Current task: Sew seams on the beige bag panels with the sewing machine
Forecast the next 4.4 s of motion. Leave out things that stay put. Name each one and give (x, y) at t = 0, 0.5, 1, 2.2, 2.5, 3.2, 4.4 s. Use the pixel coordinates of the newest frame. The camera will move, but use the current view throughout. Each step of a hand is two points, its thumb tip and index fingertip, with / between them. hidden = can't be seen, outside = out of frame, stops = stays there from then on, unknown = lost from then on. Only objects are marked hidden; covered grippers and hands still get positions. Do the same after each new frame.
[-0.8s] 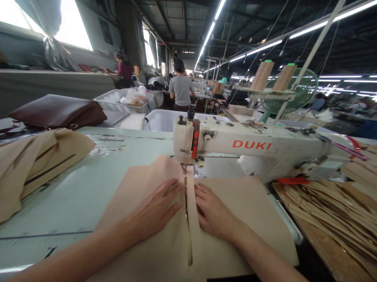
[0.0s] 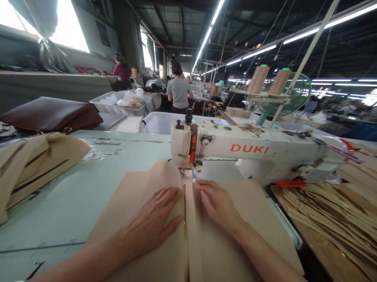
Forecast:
beige fabric panel with slit: (144, 227) (145, 207) (148, 202) (152, 193) (150, 191) (142, 231) (134, 247)
beige panel with zipper: (242, 227) (237, 214) (238, 209) (235, 199) (233, 195) (239, 216) (242, 222)
left hand: (180, 216)/(186, 195) (178, 217)/(184, 193) (177, 218)/(182, 193) (179, 208)/(187, 182) (177, 208)/(186, 182) outside/(184, 266) (162, 274)/(166, 258)
right hand: (201, 194)/(191, 190) (189, 198)/(184, 192) (189, 198)/(183, 193) (191, 190)/(182, 180) (192, 189)/(182, 180) outside (194, 268)/(185, 265)

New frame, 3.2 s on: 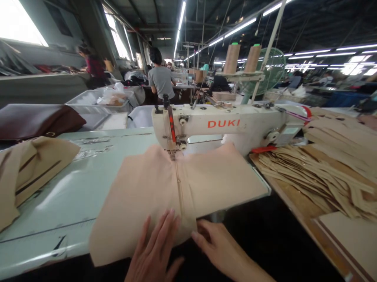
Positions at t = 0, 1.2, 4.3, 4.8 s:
beige fabric panel with slit: (141, 204) (133, 204) (148, 175) (148, 173)
beige panel with zipper: (221, 180) (220, 182) (214, 165) (216, 165)
left hand: (173, 248)/(179, 220) (155, 214)/(160, 210) unknown
right hand: (191, 234)/(193, 241) (186, 220)/(179, 218) (179, 163)/(181, 164) (183, 161)/(181, 159)

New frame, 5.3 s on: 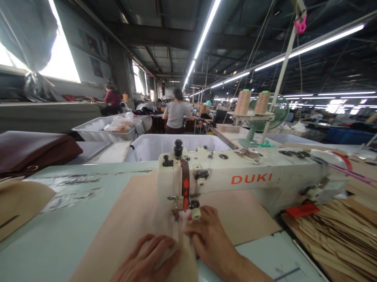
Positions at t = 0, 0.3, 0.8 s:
beige fabric panel with slit: (138, 227) (138, 221) (138, 218)
beige panel with zipper: (233, 219) (230, 213) (228, 210)
left hand: (169, 273)/(183, 252) (174, 281)/(189, 235) (180, 279)/(190, 232)
right hand: (198, 236)/(184, 238) (200, 232)/(181, 230) (196, 233)/(177, 228)

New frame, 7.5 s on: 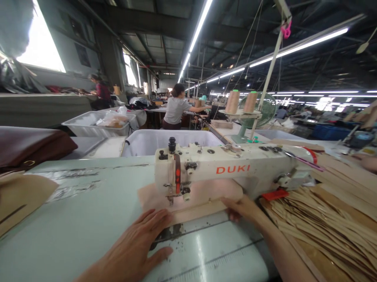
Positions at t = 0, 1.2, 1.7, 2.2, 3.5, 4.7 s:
beige fabric panel with slit: (191, 200) (197, 197) (199, 197) (192, 200) (200, 193) (220, 263)
left hand: (167, 247)/(174, 216) (169, 240)/(174, 209) (169, 239)/(175, 208) (167, 240)/(175, 213) (169, 240)/(177, 210) outside

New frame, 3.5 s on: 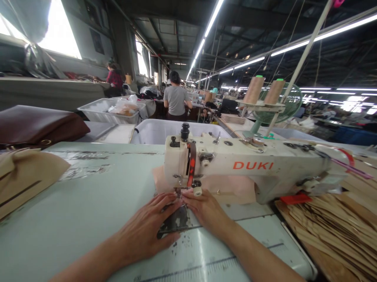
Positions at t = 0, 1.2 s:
beige fabric panel with slit: (209, 188) (231, 268)
left hand: (175, 233)/(184, 203) outside
right hand: (186, 204)/(179, 199) outside

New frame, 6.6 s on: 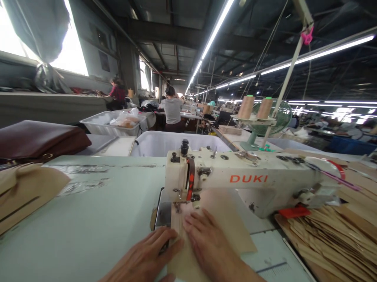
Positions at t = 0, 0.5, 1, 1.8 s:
beige fabric panel with slit: (209, 223) (207, 216) stops
left hand: (168, 268)/(188, 242) (166, 253)/(182, 222) (171, 249)/(182, 216) (174, 251)/(185, 215)
right hand: (191, 236)/(180, 225) (188, 227)/(179, 221) (191, 222)/(180, 214) (192, 225)/(181, 213)

